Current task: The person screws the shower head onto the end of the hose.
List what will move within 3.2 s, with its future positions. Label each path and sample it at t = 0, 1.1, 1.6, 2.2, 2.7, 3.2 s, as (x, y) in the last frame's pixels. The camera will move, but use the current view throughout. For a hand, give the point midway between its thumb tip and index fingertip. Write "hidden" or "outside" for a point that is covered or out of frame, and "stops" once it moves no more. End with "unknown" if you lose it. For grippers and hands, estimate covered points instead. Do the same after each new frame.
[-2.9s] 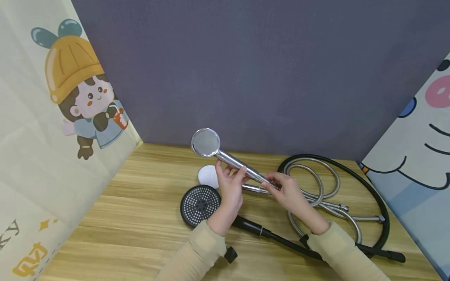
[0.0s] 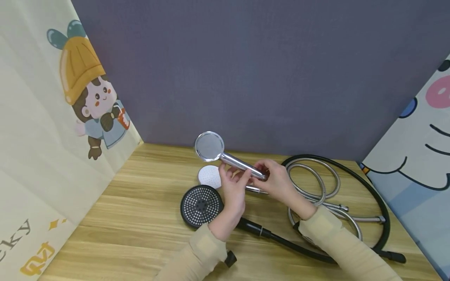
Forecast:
small chrome shower head: (227, 158) (242, 150) (242, 157) (243, 165) (244, 168) (243, 169)
silver metal shower hose: (323, 187) (330, 186) (334, 186) stops
left hand: (241, 165) (234, 175) (225, 182) (219, 194) (220, 201) (215, 200)
right hand: (256, 175) (267, 165) (266, 170) (268, 175) stops

